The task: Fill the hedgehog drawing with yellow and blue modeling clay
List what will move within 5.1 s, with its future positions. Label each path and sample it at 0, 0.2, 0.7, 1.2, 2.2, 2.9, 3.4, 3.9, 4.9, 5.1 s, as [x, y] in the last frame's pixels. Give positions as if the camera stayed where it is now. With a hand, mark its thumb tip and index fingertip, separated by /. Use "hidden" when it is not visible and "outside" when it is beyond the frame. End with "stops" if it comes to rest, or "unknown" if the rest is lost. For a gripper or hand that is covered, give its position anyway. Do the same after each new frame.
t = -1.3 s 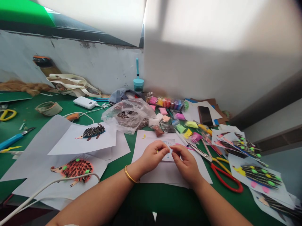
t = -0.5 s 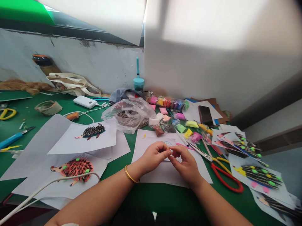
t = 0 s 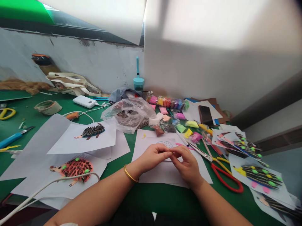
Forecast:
left hand: [174, 154]/[174, 156] [174, 154]/[169, 154] [173, 154]/[168, 154] [173, 156]/[169, 156] [163, 160]/[165, 160] [165, 160]/[165, 158] [166, 162]/[166, 158] [168, 167]/[166, 162] [171, 172]/[165, 165] [171, 171]/[165, 165]
right hand: [171, 155]/[169, 151] [171, 155]/[168, 149] [171, 155]/[169, 148] [170, 155]/[169, 152] [171, 156]/[170, 153] [170, 156]/[170, 158] [171, 156]/[171, 158] [176, 159]/[169, 155] stops

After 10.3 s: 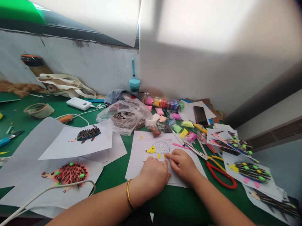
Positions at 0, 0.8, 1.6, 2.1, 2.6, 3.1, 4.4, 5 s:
left hand: [170, 174]/[165, 162] [170, 174]/[164, 165] [164, 172]/[159, 163] [160, 166]/[159, 154] [159, 165]/[159, 154] [159, 165]/[160, 154] [159, 168]/[159, 156] [160, 167]/[158, 154]
right hand: [171, 158]/[164, 155] [172, 161]/[163, 158] [171, 159]/[162, 153] [170, 158]/[163, 153] [171, 158]/[163, 152] [171, 158]/[163, 152] [173, 156]/[170, 155] [171, 159]/[164, 154]

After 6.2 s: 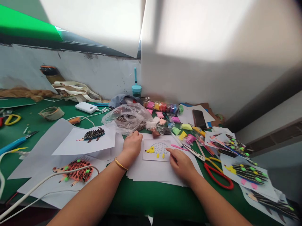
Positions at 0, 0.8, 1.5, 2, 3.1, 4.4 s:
small bag of yellow clay: [182, 135] [182, 132] [165, 141] [162, 142] [163, 143] [160, 141]
left hand: [139, 139]/[140, 140] [158, 137]/[157, 135] [159, 141]/[157, 141] [160, 143]/[157, 144] [160, 141]/[156, 145] [157, 140]/[156, 144]
right hand: [172, 156]/[165, 149] [186, 135]/[182, 132] [167, 142]/[165, 143] [165, 144]/[161, 143] [160, 149]/[162, 139] [165, 143]/[164, 143]

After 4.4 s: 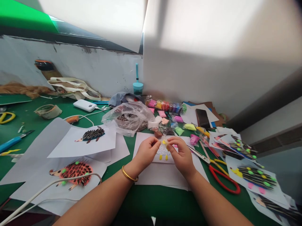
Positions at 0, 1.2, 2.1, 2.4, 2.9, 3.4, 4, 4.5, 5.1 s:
small bag of yellow clay: [164, 143] [168, 145] [166, 146] [168, 152] [168, 155] [168, 153] [170, 156] [170, 144] [185, 137]
left hand: [161, 142]/[159, 146] [165, 149]/[169, 142] [162, 142]/[161, 140] [164, 145]/[162, 149] [165, 147]/[163, 150] [166, 146]/[163, 149] [166, 148]/[163, 150] [160, 140]/[160, 141] [153, 135]/[153, 133]
right hand: [169, 145]/[168, 145] [171, 145]/[168, 143] [167, 146]/[162, 143] [169, 145]/[168, 145] [169, 146]/[171, 151] [170, 145]/[172, 149] [170, 146]/[172, 151] [172, 143]/[172, 143] [189, 144]/[181, 138]

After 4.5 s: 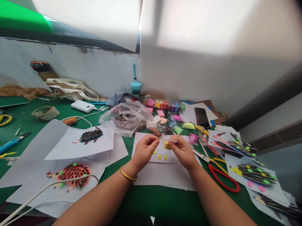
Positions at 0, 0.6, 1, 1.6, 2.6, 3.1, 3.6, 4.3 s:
small bag of yellow clay: [168, 144] [184, 136] [184, 134] stops
left hand: [158, 140]/[158, 141] [151, 135]/[151, 133] [151, 136]/[151, 134] [151, 136]/[150, 134] [146, 131]/[144, 137] [145, 130]/[143, 138] [146, 131]/[144, 138] [148, 131]/[146, 139]
right hand: [170, 142]/[170, 143] [188, 143]/[180, 137] [176, 159]/[165, 156] [170, 161]/[159, 155] [184, 143]/[180, 137] [177, 147]/[173, 147] [190, 129]/[186, 127] [187, 128]/[185, 127]

